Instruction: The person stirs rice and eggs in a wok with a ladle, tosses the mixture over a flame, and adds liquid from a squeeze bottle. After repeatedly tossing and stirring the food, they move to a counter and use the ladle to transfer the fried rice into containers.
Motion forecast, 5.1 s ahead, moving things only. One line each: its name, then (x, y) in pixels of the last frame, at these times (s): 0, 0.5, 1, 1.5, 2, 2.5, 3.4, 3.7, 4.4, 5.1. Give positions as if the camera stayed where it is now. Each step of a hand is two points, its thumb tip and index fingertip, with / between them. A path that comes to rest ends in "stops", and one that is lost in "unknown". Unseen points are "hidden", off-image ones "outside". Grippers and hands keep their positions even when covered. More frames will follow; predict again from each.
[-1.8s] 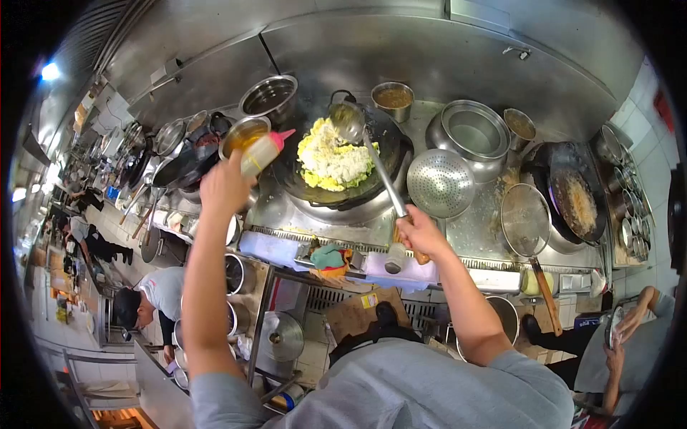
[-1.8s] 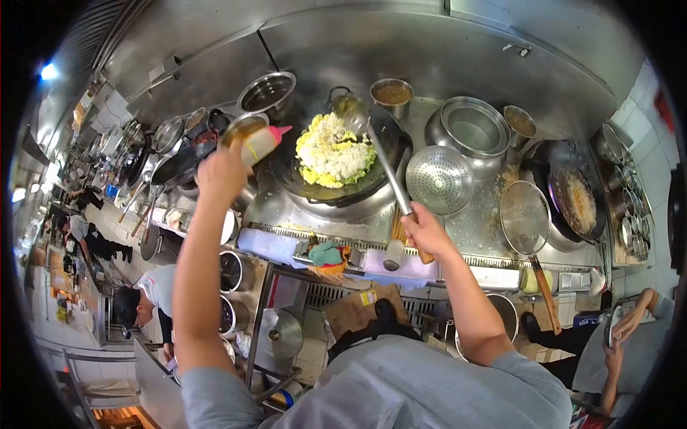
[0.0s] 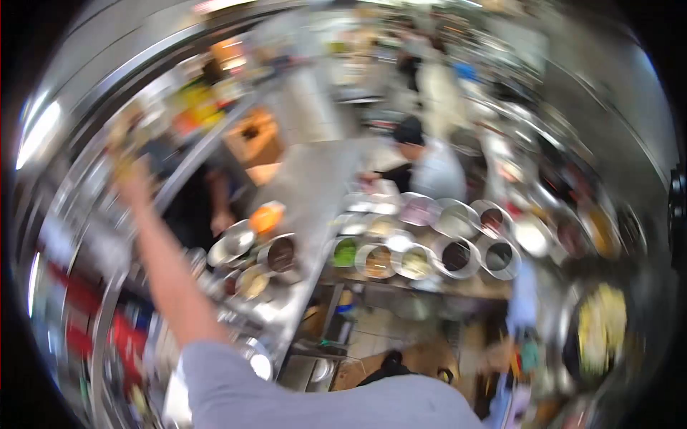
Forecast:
long steel ladle with wooden grip: hidden (597, 356) (606, 364) (587, 386) (601, 348) (598, 351) hidden (648, 321) (645, 316) (644, 346)
black two-handled wok of fried rice: (597, 327) (597, 327) (602, 333) (593, 332) (595, 331) (608, 325) (632, 302) (633, 313) (629, 315) (628, 310)

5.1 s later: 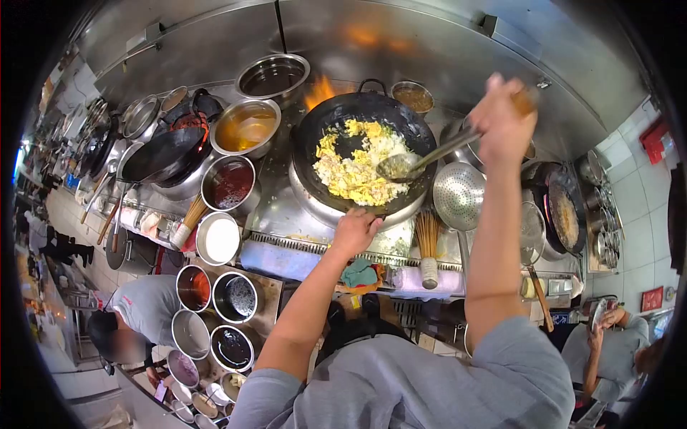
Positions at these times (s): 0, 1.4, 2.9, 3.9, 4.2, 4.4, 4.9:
long steel ladle with wooden grip: (445, 149) (382, 123) (431, 193) (390, 190) (441, 204) (403, 198) (414, 204)
black two-handled wok of fried rice: (363, 152) (371, 153) (359, 215) (356, 188) (369, 208) (367, 204) (366, 227)
left hand: (379, 217)/(371, 218) (379, 219)/(373, 218) (405, 248)/(391, 249) (394, 250)/(383, 254) (406, 248)/(390, 252) (392, 268)/(380, 270) (396, 283)/(385, 285)
right hand: (467, 72)/(480, 96) (404, 56)/(411, 73) (479, 90)/(491, 111) (450, 130)/(462, 143) (475, 125)/(489, 138) (446, 156)/(458, 171) (461, 149)/(474, 162)

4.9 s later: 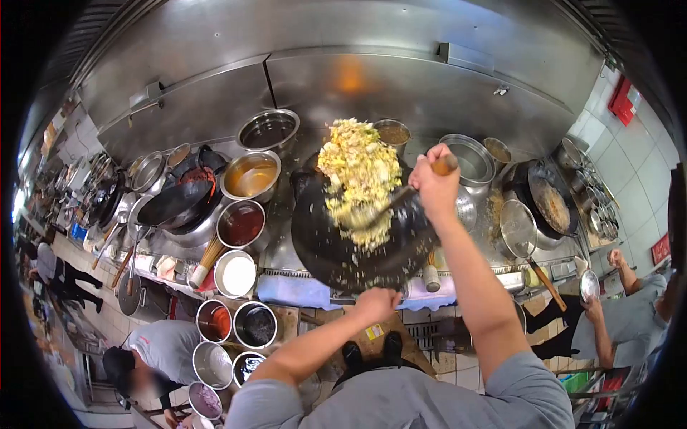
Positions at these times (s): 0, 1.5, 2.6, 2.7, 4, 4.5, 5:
long steel ladle with wooden grip: (395, 201) (390, 135) (382, 160) (371, 151) (405, 153) (398, 155) (393, 153)
black two-handled wok of fried rice: (363, 227) (353, 195) (356, 185) stops
left hand: (400, 286)/(391, 291) (386, 244)/(378, 248) (376, 236)/(370, 237) stops
right hand: (421, 152)/(432, 159) (429, 46)/(433, 68) (395, 97)/(404, 109) (384, 102)/(394, 115) (422, 109)/(425, 124) (396, 95)/(407, 109) (407, 103)/(414, 116)

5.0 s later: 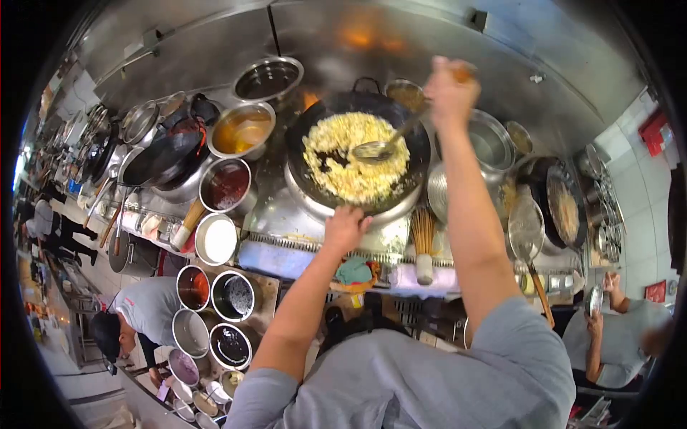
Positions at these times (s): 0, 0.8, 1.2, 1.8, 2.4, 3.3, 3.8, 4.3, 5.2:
long steel ladle with wooden grip: (405, 129) (403, 150) (387, 154) (390, 115) (428, 139) (397, 210) (414, 108) (415, 97) (511, 145)
left hand: (370, 218)/(359, 217) (369, 216)/(360, 214) (370, 216)/(359, 215) (370, 216)/(360, 215) (371, 216)/(361, 216) (312, 326)/(308, 326) (304, 345)/(306, 350) (313, 370)/(317, 374) (339, 308)/(338, 308)
right hand: (432, 70)/(439, 87) (424, 97)/(435, 120) (409, 111)/(419, 134) (408, 47)/(416, 62) (439, 63)/(449, 83) (423, 254)/(424, 230) (419, 157)/(428, 143) (417, 94)/(419, 92) (518, 145)/(520, 149)

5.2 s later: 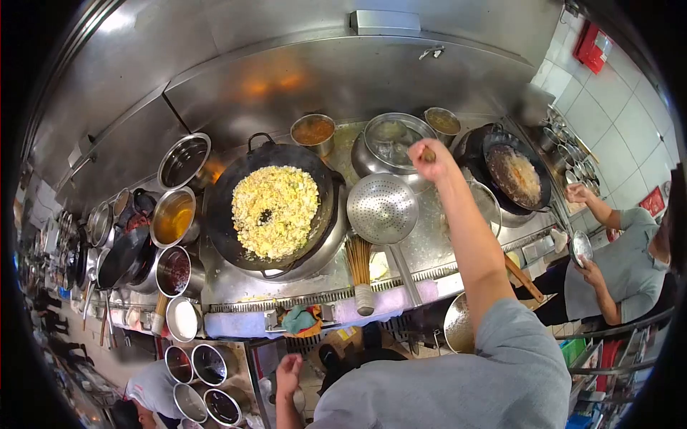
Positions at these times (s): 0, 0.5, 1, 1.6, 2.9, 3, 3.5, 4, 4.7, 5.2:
long steel ladle with wooden grip: (408, 142) (409, 135) (404, 160) (359, 200) (329, 226) (321, 219) (312, 264) (291, 265) (281, 264) (323, 239)
black two-handled wok of fried rice: (269, 206) (269, 206) (269, 210) (265, 213) (263, 231) (263, 231) (263, 220) (257, 240) (250, 244) (249, 229)
left hand: (298, 355)/(298, 354) (290, 265)/(285, 266) (289, 267)/(284, 268) (290, 267)/(285, 270) (343, 309)/(338, 296) (301, 284)/(292, 273) (290, 266)/(287, 269) (307, 296)/(302, 299) (303, 296)/(301, 296) (285, 272)/(279, 273)
right hand: (416, 138)/(419, 142) (413, 163)/(416, 160) (418, 160)/(421, 165) (375, 248)/(383, 225) (344, 259)/(343, 246) (332, 251)/(335, 243) (361, 314)/(354, 284) (347, 304)/(331, 281) (332, 305)/(320, 281) (360, 279)/(356, 261)

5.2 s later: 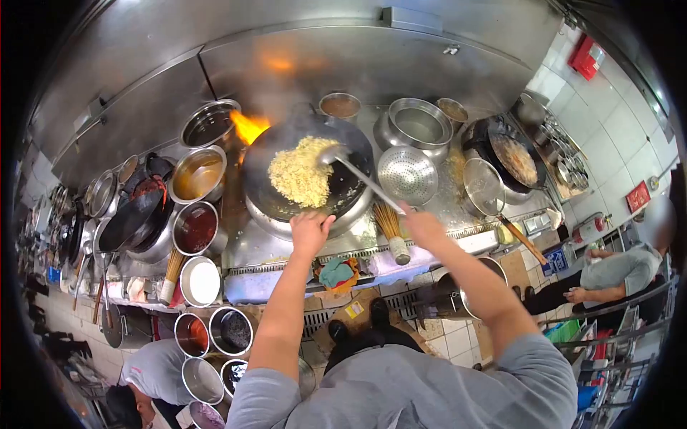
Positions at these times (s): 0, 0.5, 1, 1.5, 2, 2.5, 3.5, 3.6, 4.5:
long steel ladle with wooden grip: (371, 187) (350, 181) (440, 231) (351, 204) (348, 197) (380, 140) (321, 196) (322, 177) (343, 173)
black two-handled wok of fried rice: (308, 168) (324, 164) (331, 187) (303, 198) (302, 181) (302, 163) (307, 161) stops
left hand: (333, 216)/(325, 220) (330, 214)/(323, 220) (342, 228)/(334, 233) (354, 247)/(347, 252) (352, 234)/(345, 240) (334, 216)/(329, 220) stops
right hand: (406, 222)/(401, 207) (377, 211)/(373, 202) (499, 265)/(474, 237) (412, 243)/(398, 220) (401, 228)/(387, 211) (444, 223)/(433, 191) (350, 211)/(347, 206) (344, 198)/(343, 189) (368, 202)/(366, 189)

